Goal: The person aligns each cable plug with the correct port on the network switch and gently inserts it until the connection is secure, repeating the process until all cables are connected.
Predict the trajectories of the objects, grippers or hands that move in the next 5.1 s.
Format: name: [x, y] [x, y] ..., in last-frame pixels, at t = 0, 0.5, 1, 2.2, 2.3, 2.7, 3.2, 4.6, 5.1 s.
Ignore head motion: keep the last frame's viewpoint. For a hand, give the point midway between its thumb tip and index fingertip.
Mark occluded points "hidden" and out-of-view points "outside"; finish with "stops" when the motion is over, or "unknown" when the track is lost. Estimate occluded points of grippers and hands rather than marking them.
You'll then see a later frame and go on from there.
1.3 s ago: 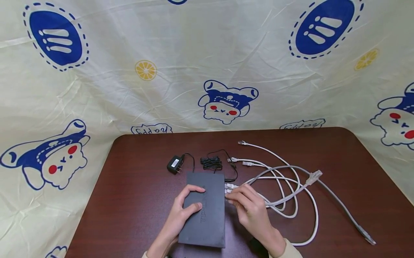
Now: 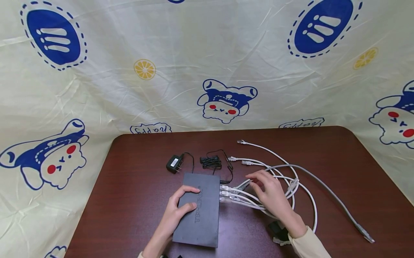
dark gray network switch: [198, 210] [197, 211] [197, 211] [199, 211] [199, 210] [199, 210] [199, 208] [203, 203] [205, 203]
gray ethernet cable: [309, 172] [309, 172] [309, 172] [320, 187] [323, 188] [327, 183] [337, 183] [314, 197] [307, 205]
left hand: [206, 196] [205, 198] [205, 198] [206, 198] [206, 197] [206, 197] [206, 195] [209, 190] [211, 190]
right hand: [255, 179] [250, 185] [249, 189] [257, 180] [258, 180] [261, 178] [266, 179] [239, 193] [240, 195]

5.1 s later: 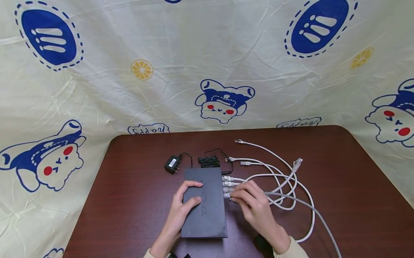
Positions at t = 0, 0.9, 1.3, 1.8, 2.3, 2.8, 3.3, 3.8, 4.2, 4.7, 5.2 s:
thin white ethernet cable: [296, 178] [296, 178] [296, 178] [296, 178] [295, 179] [291, 180] [288, 180] [285, 181] [285, 184] [287, 187] [289, 188]
right hand: [238, 194] [238, 192] [245, 201] [245, 202] [248, 206] [247, 208] [244, 206] [244, 205] [246, 207] [245, 202] [241, 201]

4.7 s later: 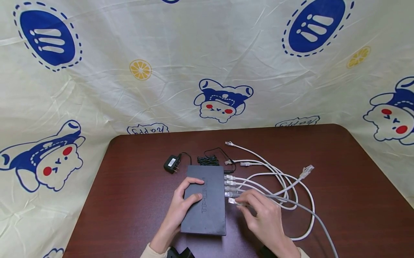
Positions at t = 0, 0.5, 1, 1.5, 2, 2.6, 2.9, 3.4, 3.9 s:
dark gray network switch: [204, 200] [205, 200] [204, 200] [205, 200] [204, 198] [197, 199] [195, 204] [194, 209] [193, 213]
thin white ethernet cable: [285, 184] [286, 185] [285, 185] [284, 185] [287, 185] [273, 172] stops
left hand: [211, 187] [211, 187] [211, 187] [211, 187] [210, 185] [203, 186] [202, 191] [201, 196] [200, 200]
right hand: [243, 201] [240, 200] [237, 199] [236, 198] [240, 199] [264, 188] [270, 176] [262, 174] [252, 178]

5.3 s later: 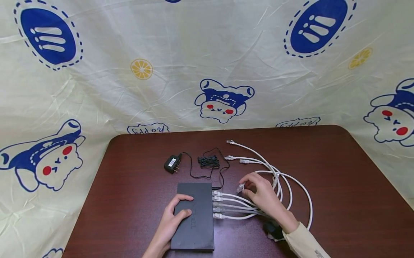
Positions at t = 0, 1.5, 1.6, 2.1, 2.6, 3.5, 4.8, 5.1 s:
dark gray network switch: [193, 216] [202, 202] [203, 202] [204, 201] [204, 201] [207, 198] [209, 205] [209, 208]
left hand: [201, 203] [208, 190] [209, 190] [209, 189] [209, 189] [211, 187] [214, 191] [213, 193]
right hand: [248, 187] [241, 197] [240, 199] [238, 203] [238, 203] [236, 201] [238, 208] [237, 211]

